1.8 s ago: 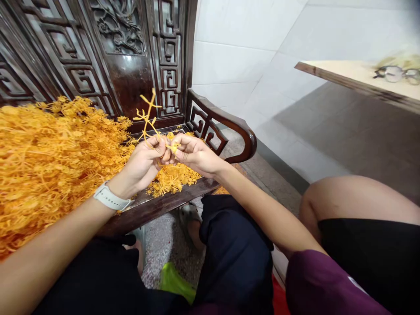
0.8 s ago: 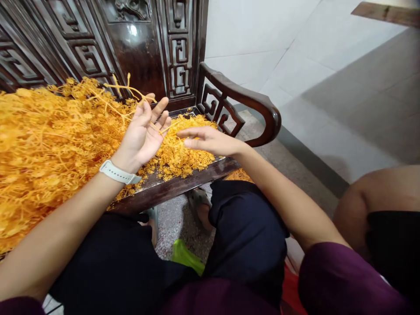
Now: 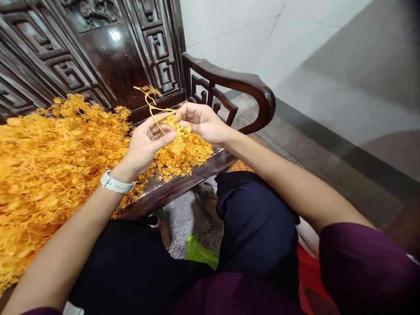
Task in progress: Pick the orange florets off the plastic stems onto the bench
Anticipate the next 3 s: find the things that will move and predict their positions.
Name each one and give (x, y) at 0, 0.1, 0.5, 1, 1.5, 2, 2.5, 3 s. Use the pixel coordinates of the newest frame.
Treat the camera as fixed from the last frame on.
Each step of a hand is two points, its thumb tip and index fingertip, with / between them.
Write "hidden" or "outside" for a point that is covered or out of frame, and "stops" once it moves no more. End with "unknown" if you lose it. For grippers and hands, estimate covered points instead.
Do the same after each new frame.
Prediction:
orange branched plastic stem: (154, 109) (142, 94) (129, 98) (131, 99) (137, 95) (163, 97) (136, 83) (126, 104)
left hand: (176, 133)/(168, 116) (171, 125)/(165, 119) (151, 110)/(153, 115) (156, 111)/(157, 115) (163, 113)/(163, 118) (179, 130)/(172, 131) (157, 116)/(150, 129) (144, 114)/(142, 124)
right hand: (173, 126)/(178, 122) (175, 126)/(179, 121) (184, 112)/(182, 105) (180, 130)/(179, 115) (172, 106)/(185, 112) (178, 109)/(185, 113) (167, 113)/(178, 117) (191, 102)/(204, 128)

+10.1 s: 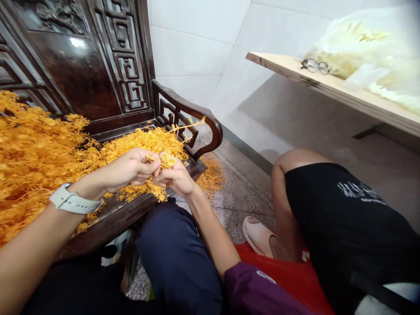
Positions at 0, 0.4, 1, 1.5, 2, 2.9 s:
orange branched plastic stem: (177, 137) (159, 134) (161, 142) (158, 137) (160, 150) (157, 163)
left hand: (167, 170)/(149, 175) (157, 161)/(145, 171) (152, 154)/(140, 167) (156, 155)/(145, 163) (162, 167)/(150, 168) (152, 182)/(145, 186)
right hand: (155, 177)/(161, 174) (154, 171)/(158, 164) (144, 170)/(153, 155) (148, 165)/(155, 157) (152, 168)/(159, 159) (150, 175)/(155, 174)

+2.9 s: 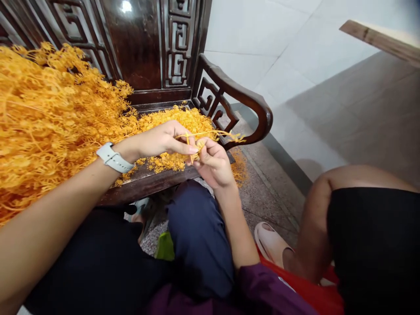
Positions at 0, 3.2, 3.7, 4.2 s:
orange branched plastic stem: (207, 137) (147, 98) (148, 100) (156, 45)
left hand: (198, 154)/(189, 158) (157, 113)/(159, 123) (156, 114)/(157, 124) (174, 76)/(184, 95)

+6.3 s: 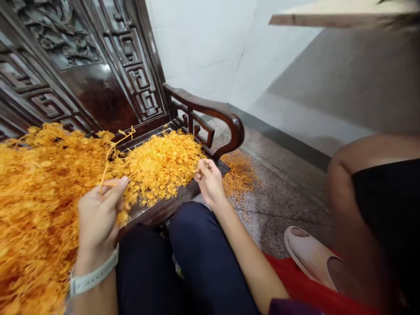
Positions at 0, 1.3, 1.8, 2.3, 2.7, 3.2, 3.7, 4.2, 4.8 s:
orange branched plastic stem: (113, 149) hidden hidden hidden (121, 186) (125, 190) (135, 179) (102, 149) (122, 167)
small orange floret: hidden (198, 183) (198, 183) (198, 183) (200, 171) (179, 138) (170, 130) hidden hidden

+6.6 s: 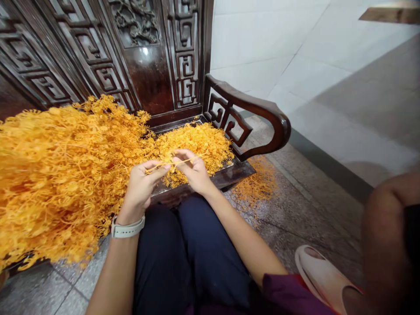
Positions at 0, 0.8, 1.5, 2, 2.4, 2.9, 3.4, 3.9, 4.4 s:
orange branched plastic stem: (172, 164) (173, 164) (158, 133) (167, 156) (170, 157) (137, 158) (166, 142) (163, 136) (169, 141)
left hand: (173, 170)/(166, 171) (179, 162)/(166, 177) (157, 151)/(156, 159) (169, 158)/(166, 158) (177, 158)/(170, 159) (142, 153)/(138, 161) (164, 160)/(160, 163) (158, 157)/(160, 158) (165, 163)/(159, 168)
right hand: (173, 160)/(170, 156) (190, 167)/(191, 165) (185, 161)/(188, 157) (179, 149)/(177, 156) (174, 156)/(175, 167) (193, 158)/(193, 165) (176, 157)/(174, 155) (181, 156)/(178, 155) (174, 166)/(177, 169)

